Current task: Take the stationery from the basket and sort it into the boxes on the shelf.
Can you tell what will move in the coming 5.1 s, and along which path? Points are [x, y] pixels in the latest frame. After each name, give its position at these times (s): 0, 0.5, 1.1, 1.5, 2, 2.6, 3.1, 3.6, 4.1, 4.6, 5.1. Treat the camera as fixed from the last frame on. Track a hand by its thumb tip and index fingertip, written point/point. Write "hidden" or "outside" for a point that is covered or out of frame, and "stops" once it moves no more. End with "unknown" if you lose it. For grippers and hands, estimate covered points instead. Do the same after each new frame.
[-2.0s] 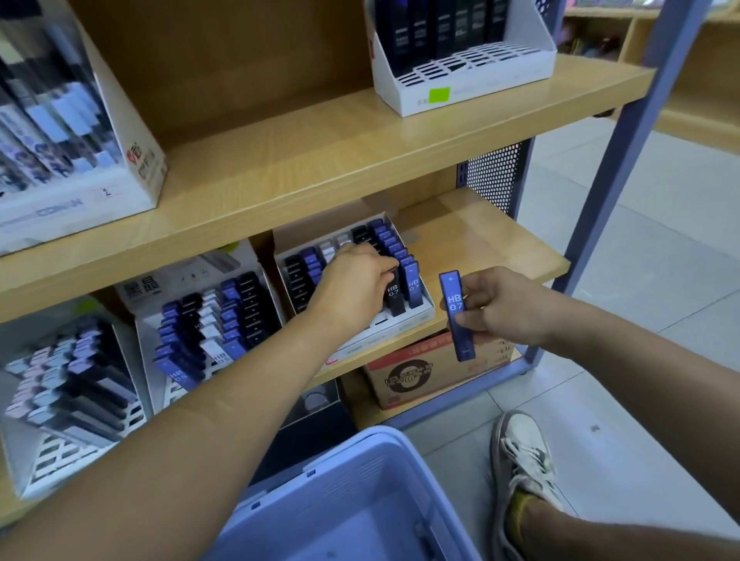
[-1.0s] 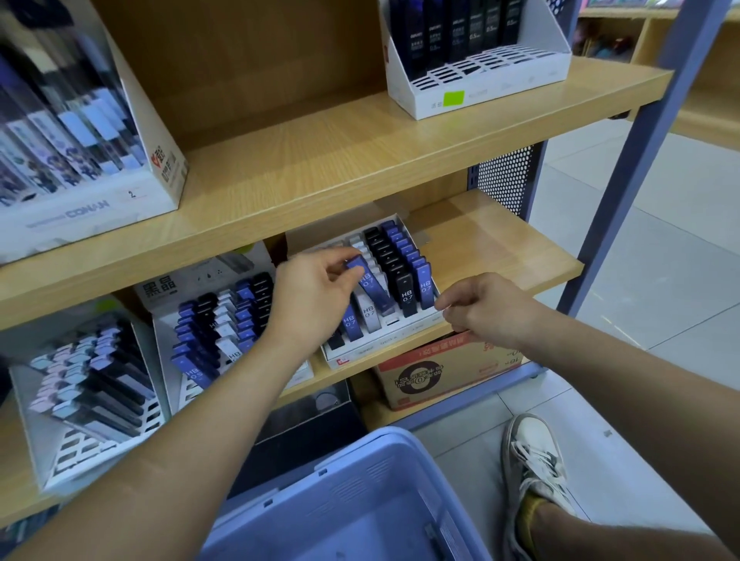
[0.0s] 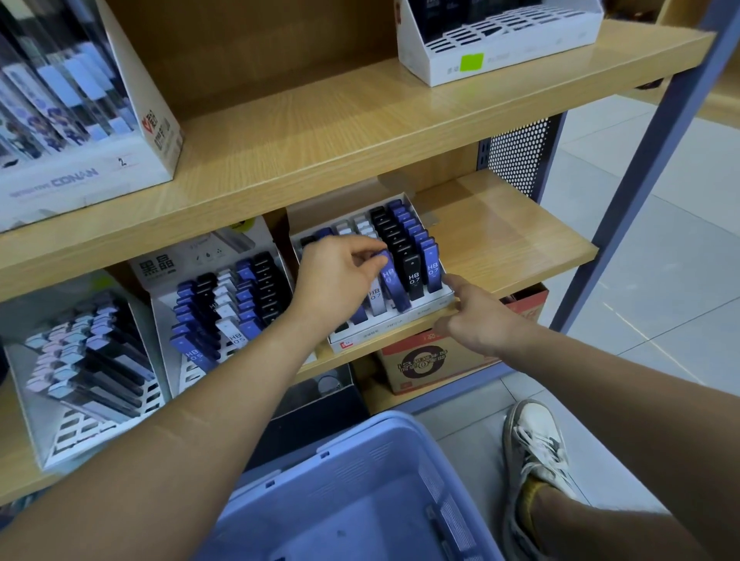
blue HB 0.5 lead case: hidden hidden outside outside outside outside outside [351, 558] [353, 526] [307, 540] [126, 503]
white HB lead case: hidden hidden hidden hidden hidden hidden hidden outside outside outside [248, 467]
black HB lead case: hidden hidden hidden outside outside outside outside outside outside [379, 551] [251, 497]
long clear lead tube with pink cap: hidden hidden hidden outside hidden hidden [401, 552] [352, 550] [420, 534] [365, 501] [220, 442]
left hand: [382, 252]/[384, 239] [390, 258]/[391, 244] [331, 301]/[347, 291] [313, 550]/[331, 540] outside outside outside [334, 521]/[337, 528] [341, 547]/[342, 522] [312, 540]/[314, 508] [141, 468]/[156, 426]
right hand: [439, 322]/[433, 276] [438, 322]/[431, 278] [462, 320]/[451, 295] outside/[399, 533] outside outside outside outside [389, 547]/[396, 557] [339, 538]/[341, 537] [212, 503]/[214, 492]

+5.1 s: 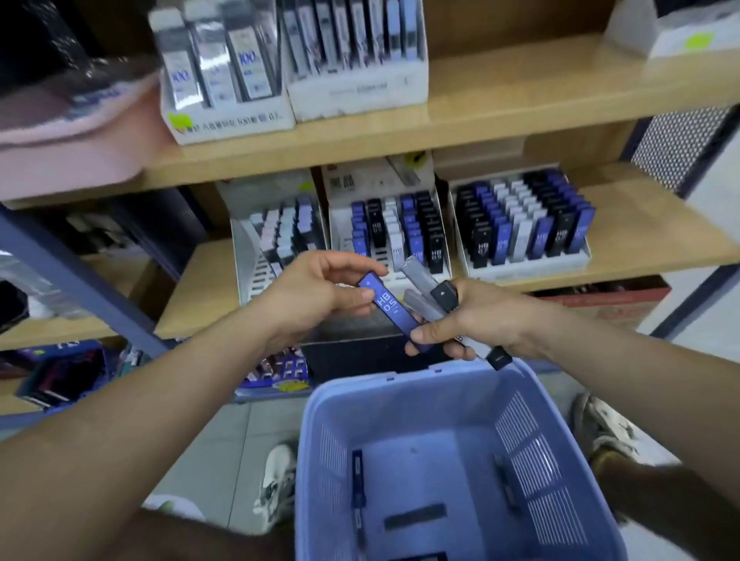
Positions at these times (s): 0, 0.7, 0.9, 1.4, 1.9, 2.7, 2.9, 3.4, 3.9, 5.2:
blue HB 0.5 lead case: [390, 307] [355, 285] [336, 257] [358, 262] [360, 258] [364, 264] stops
white HB lead case: [445, 322] [409, 308] [410, 296] [414, 297] [408, 279] [392, 232] [332, 225] [328, 224] [378, 246] hidden
black HB lead case: [472, 326] [427, 310] [436, 309] [437, 303] [433, 295] [422, 268] [424, 266] [399, 298] [447, 304] [431, 253]
long clear lead tube with pink cap: [437, 295] [405, 283] [420, 284] [425, 276] [422, 264] [426, 239] [423, 239] [390, 289] [429, 276] [461, 249]
left hand: [371, 302]/[385, 277] [339, 275]/[348, 259] [319, 245]/[329, 235] [351, 248]/[362, 236] [353, 241]/[362, 230] [385, 254]/[384, 240] [318, 225]/[329, 220] [321, 216]/[322, 206] [372, 233]/[377, 221] [423, 245]/[431, 213]
right hand: [413, 340]/[419, 331] [369, 303]/[373, 307] [396, 306]/[393, 304] [393, 279]/[390, 288] [395, 264]/[386, 279] [386, 235]/[388, 238] [390, 244]/[389, 240] [393, 303]/[383, 266] [424, 298]/[416, 292] [420, 241]/[431, 240]

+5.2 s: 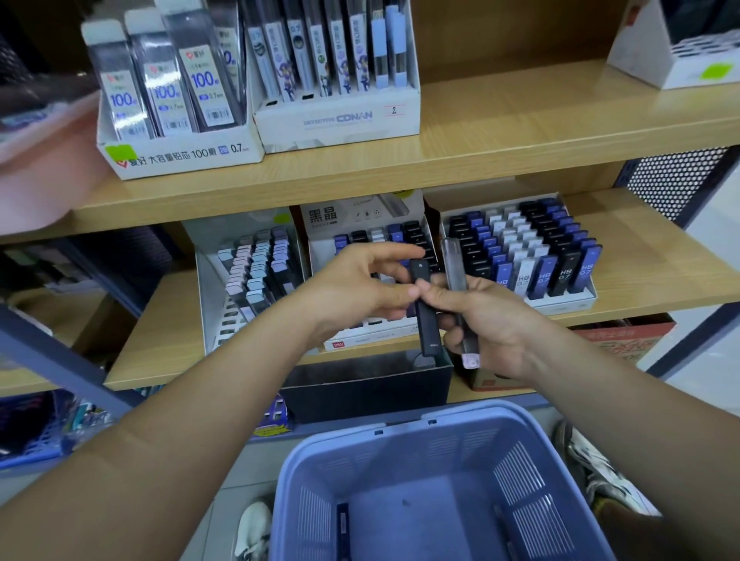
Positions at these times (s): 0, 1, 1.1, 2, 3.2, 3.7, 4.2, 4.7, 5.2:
black HB lead case: [425, 308] [340, 273] [338, 262] [357, 262] [367, 283] [362, 292] [367, 299] [360, 273] [361, 269]
long clear lead tube with pink cap: [460, 303] [430, 331] [431, 324] [435, 319] [431, 327] [440, 358] [427, 339] [425, 328] [428, 320]
left hand: [415, 294]/[424, 255] [311, 258]/[317, 244] [314, 244]/[321, 232] [341, 246]/[349, 234] [358, 263]/[363, 252] [356, 270]/[363, 259] [365, 279]/[372, 268] [352, 255]/[358, 242] [348, 251]/[358, 240]
right hand: [412, 289]/[424, 287] [389, 316]/[390, 311] [406, 317]/[399, 307] [426, 313]/[418, 312] [435, 326]/[431, 314] [432, 336]/[427, 337] [416, 313]/[420, 316] [418, 298]/[418, 303] [420, 290]/[412, 287]

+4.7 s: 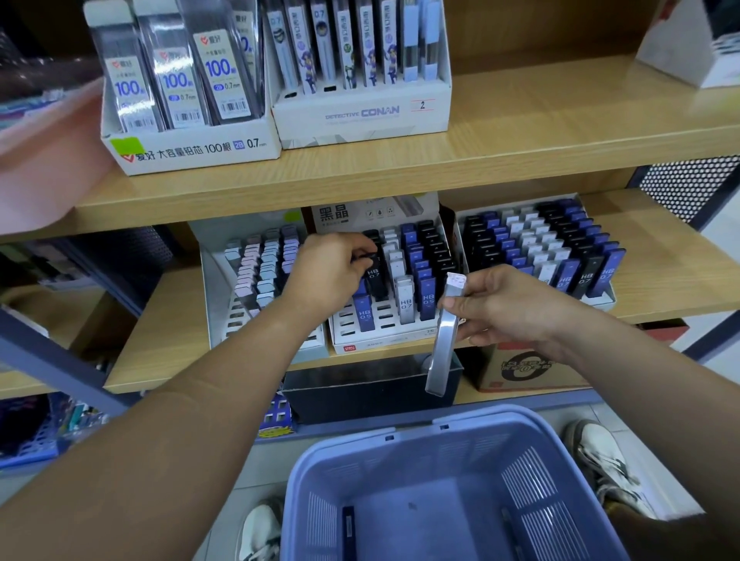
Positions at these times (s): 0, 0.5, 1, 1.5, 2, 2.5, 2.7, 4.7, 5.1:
long clear lead tube with pink cap: [445, 334] [448, 327] [433, 320] [316, 338] [222, 316] [243, 327] [245, 325] hidden hidden
white HB lead case: [513, 533] hidden hidden hidden hidden hidden hidden [486, 533] [433, 517]
bunch of black and clear lead cases: hidden hidden hidden hidden hidden hidden hidden outside [424, 551]
left hand: [366, 256]/[372, 243] [361, 252]/[371, 240] [379, 274]/[404, 252] [271, 315]/[279, 294] [205, 307]/[197, 296] [232, 319]/[232, 301] [234, 314]/[234, 297] outside/[393, 560] [437, 560]/[425, 551]
right hand: [438, 303]/[437, 308] [440, 295]/[431, 291] [408, 296]/[394, 299] [324, 338]/[312, 347] [334, 358]/[308, 326] [337, 374]/[302, 334] [333, 378]/[300, 338] [498, 539]/[502, 531] [416, 522]/[414, 530]

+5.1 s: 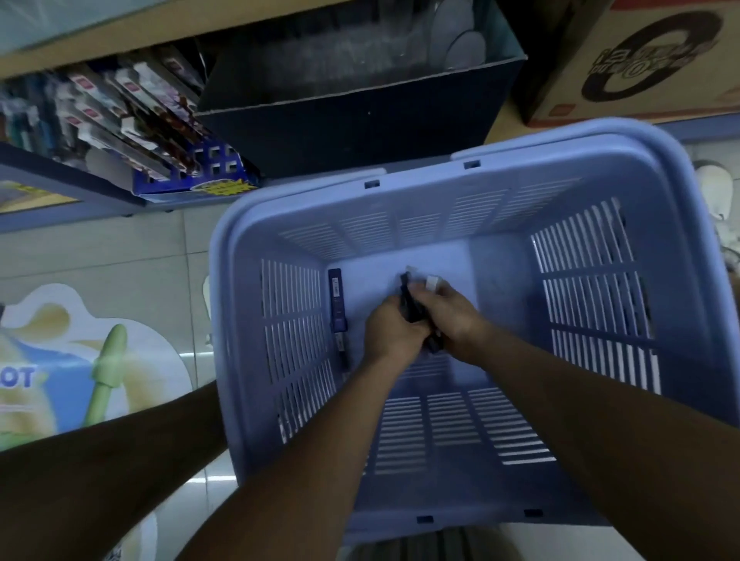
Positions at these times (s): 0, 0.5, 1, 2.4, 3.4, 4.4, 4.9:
blue lead case with barcode: [336, 300] [336, 300] [336, 300] [432, 278] hidden hidden hidden
white HB lead case: [432, 289] hidden hidden [460, 307] hidden hidden hidden
bunch of black and clear lead cases: [419, 312] [426, 319] [445, 332] [489, 308] hidden hidden hidden
left hand: [432, 321]/[420, 312] [371, 349]/[341, 322] [373, 345]/[362, 328] [478, 298]/[454, 281] unknown
right hand: [412, 287]/[408, 294] [405, 282]/[412, 308] [417, 323]/[426, 322] [447, 244]/[419, 268] unknown

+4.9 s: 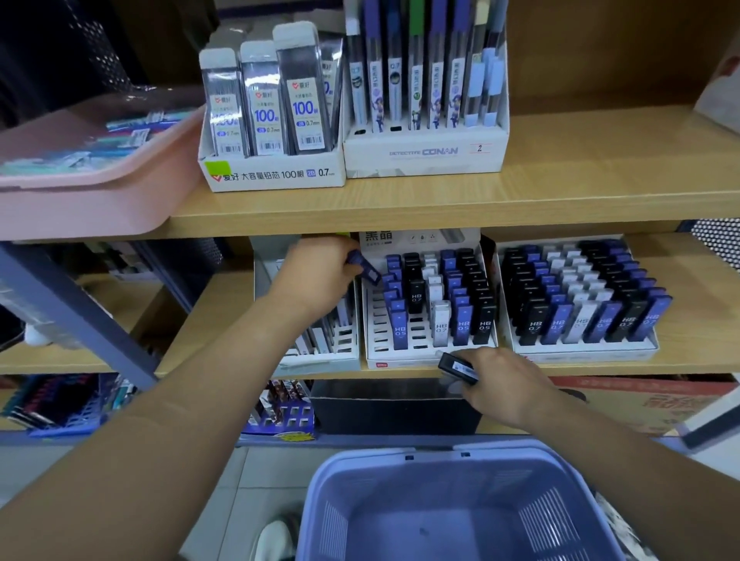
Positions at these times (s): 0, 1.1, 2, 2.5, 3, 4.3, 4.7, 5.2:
blue lead case with barcode: [364, 267] [377, 274] stops
white HB lead case: hidden [447, 334] [452, 334] [430, 332] [405, 332] [350, 350] [339, 330] [414, 317]
bunch of black and clear lead cases: hidden [475, 372] [468, 360] [494, 350] [482, 370] [397, 371] [432, 389] [530, 371]
left hand: [353, 261]/[351, 262] [369, 246]/[376, 253] [479, 377]/[455, 313] [411, 357]/[432, 324] [377, 321]/[385, 301] [325, 331]/[332, 317] [324, 305]/[333, 302] [407, 300]/[411, 288]
right hand: [458, 381]/[452, 378] [422, 352]/[423, 352] [431, 294]/[418, 314] [450, 298]/[451, 314] [428, 354]/[440, 343] [353, 351]/[352, 337] [396, 382]/[395, 374] [496, 376]/[490, 367]

